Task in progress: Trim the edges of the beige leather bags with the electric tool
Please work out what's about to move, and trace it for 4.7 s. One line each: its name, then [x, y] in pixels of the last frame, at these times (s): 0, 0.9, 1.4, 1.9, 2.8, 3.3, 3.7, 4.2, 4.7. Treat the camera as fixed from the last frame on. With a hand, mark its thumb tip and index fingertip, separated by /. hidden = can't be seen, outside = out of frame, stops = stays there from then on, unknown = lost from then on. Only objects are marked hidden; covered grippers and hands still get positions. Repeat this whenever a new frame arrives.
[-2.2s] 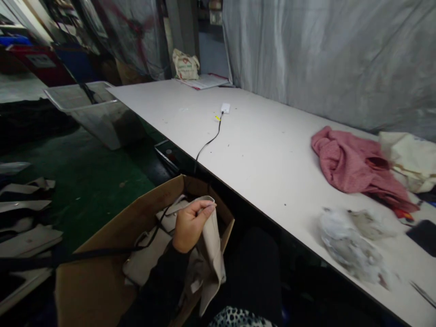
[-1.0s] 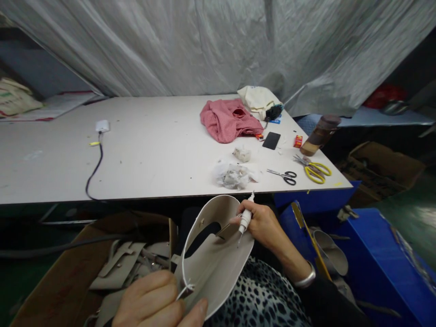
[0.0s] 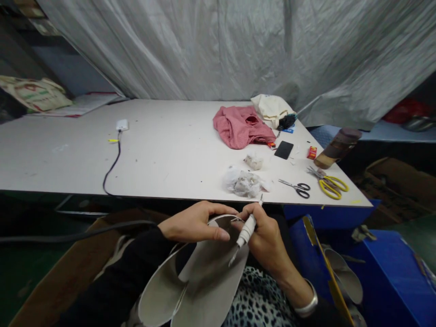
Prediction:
beige leather bag: [198, 277] [218, 236] [228, 230] [228, 235] [238, 238] [228, 229] [224, 232] stops
white-wrapped pen-shaped tool: [247, 231] [278, 192] [270, 189] [273, 186] [262, 185] [280, 182] [272, 185] [271, 184] [265, 188]
left hand: [232, 236]/[243, 217] [237, 199]/[235, 202] [240, 199]/[239, 202] [241, 201]/[240, 203] [250, 210]/[248, 212] [241, 201]/[238, 204] [236, 200]/[233, 203] [238, 201]/[234, 205] [240, 201]/[237, 204]
right hand: [236, 221]/[240, 221] [262, 184]/[261, 184] [256, 184]/[255, 184] [259, 184]/[256, 189] [252, 188]/[254, 201] [267, 178]/[262, 184] [258, 181]/[256, 183] [255, 183]/[252, 189] [249, 189]/[247, 196]

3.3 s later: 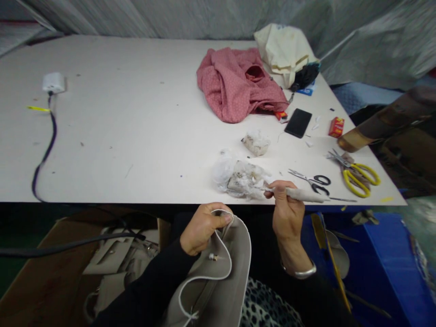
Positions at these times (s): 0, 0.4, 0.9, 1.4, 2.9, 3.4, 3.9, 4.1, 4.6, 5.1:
beige leather bag: [217, 272] [209, 275] [211, 282] [211, 286] [150, 297] [139, 325] [148, 316] [155, 306] [165, 294] [168, 284]
white-wrapped pen-shaped tool: [301, 194] [286, 196] [287, 200] [275, 203] [309, 307] [204, 269] [213, 276] [216, 273] [221, 278] [229, 275]
left hand: [237, 219]/[232, 220] [228, 216]/[225, 217] [232, 221]/[226, 221] [236, 223]/[230, 220] [72, 319]/[72, 312] outside outside outside [118, 319]/outside [118, 299]/[120, 312]
right hand: [279, 185]/[269, 191] [264, 186]/[259, 188] [261, 196]/[254, 203] [250, 204]/[247, 213] [283, 274]/[277, 264] [190, 260]/[189, 240] [200, 264]/[210, 259] [205, 261]/[213, 261] [211, 264]/[217, 258] [207, 264]/[225, 257]

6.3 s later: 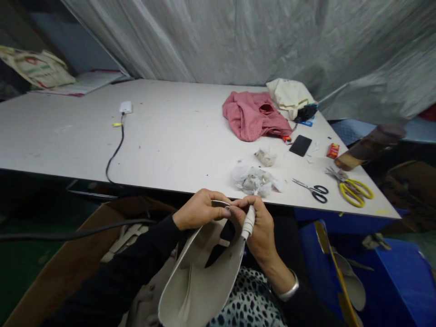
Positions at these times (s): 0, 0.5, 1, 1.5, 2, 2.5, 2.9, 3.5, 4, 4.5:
beige leather bag: [203, 272] [205, 251] [223, 239] [222, 247] [228, 251] [235, 259] [230, 249] [221, 247] [223, 247] [225, 251]
white-wrapped pen-shaped tool: [249, 223] [290, 199] [289, 190] [291, 191] [287, 202] [282, 198] [296, 207] [283, 187] [280, 193] [277, 195]
left hand: [229, 213]/[232, 210] [232, 210]/[226, 213] [240, 209]/[240, 213] [244, 213]/[245, 215] [252, 218]/[252, 220] [257, 226]/[256, 228] [248, 217]/[245, 220] [242, 208]/[238, 210] [247, 210]/[241, 211] [250, 211]/[243, 213]
right hand: [234, 207]/[239, 208] [273, 187]/[271, 187] [272, 182]/[270, 185] [275, 182]/[271, 184] [268, 200]/[264, 209] [265, 201]/[266, 215] [278, 199]/[270, 205] [266, 179]/[265, 183] [262, 193]/[259, 202] [258, 195]/[256, 204]

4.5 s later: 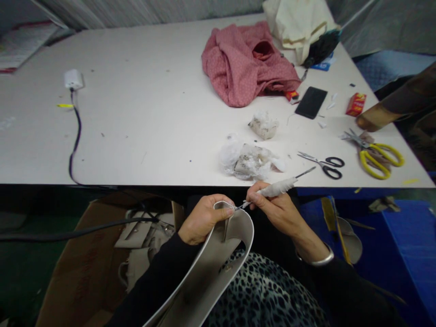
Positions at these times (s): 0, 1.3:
beige leather bag: [210, 268] outside
white-wrapped pen-shaped tool: [276, 189] [261, 255]
left hand: [240, 211]/[233, 210] [242, 239]/[243, 239]
right hand: [249, 193]/[248, 202] [233, 259]/[249, 247]

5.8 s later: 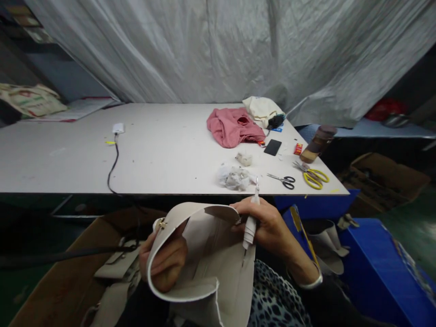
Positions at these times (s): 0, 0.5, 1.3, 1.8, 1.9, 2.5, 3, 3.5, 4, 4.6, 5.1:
beige leather bag: [204, 259] [210, 258] [197, 252] [202, 230] [205, 226] [216, 222] [218, 221] [221, 225] [222, 225] [217, 222] [214, 224]
white-wrapped pen-shaped tool: [251, 225] [251, 223] [230, 215] [258, 201] [263, 191] [259, 180] [254, 178] [260, 179] [254, 183] [263, 179] [253, 175]
left hand: [165, 225]/[174, 217] [182, 221]/[189, 224] [217, 217]/[224, 205] [214, 197]/[215, 200] [216, 195]/[217, 198] [228, 195]/[228, 197] [230, 195]/[230, 196] [233, 197]/[232, 198] [235, 200]/[235, 201] [225, 194]/[224, 197] [221, 193]/[222, 193]
right hand: [234, 226]/[231, 217] [234, 219]/[232, 217] [219, 209]/[221, 211] [243, 188]/[239, 185] [250, 182]/[245, 180] [245, 176]/[245, 178] [241, 174]/[241, 178] [245, 178]/[244, 186] [240, 184]/[240, 193] [249, 174]/[248, 178] [240, 173]/[241, 177]

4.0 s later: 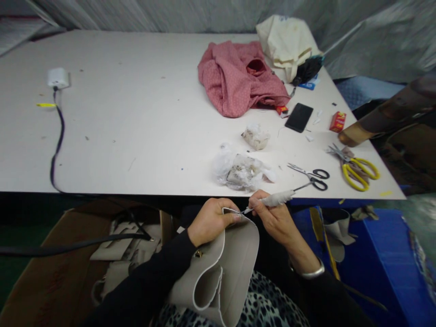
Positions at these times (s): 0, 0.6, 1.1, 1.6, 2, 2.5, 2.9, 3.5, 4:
beige leather bag: [221, 268] [213, 262] [208, 262] [208, 267] [209, 268] [210, 268] [209, 273] [206, 298] outside
white-wrapped pen-shaped tool: [276, 198] [293, 193] [275, 183] [291, 199] [269, 195] [260, 193] [267, 249] [241, 245] [224, 281]
left hand: [241, 218]/[241, 219] [225, 207]/[225, 210] [220, 205]/[221, 200] [224, 208]/[221, 209] [225, 209]/[224, 210] [226, 211]/[224, 212] [226, 215]/[224, 215] [220, 229]/[216, 208] [209, 257]/[200, 228]
right hand: [251, 199]/[251, 210] [268, 181]/[265, 184] [252, 176]/[252, 179] [257, 182]/[255, 186] [242, 195]/[241, 206] [236, 195]/[236, 204] [232, 236]/[229, 235] [223, 236]/[224, 225] [206, 269]/[210, 260]

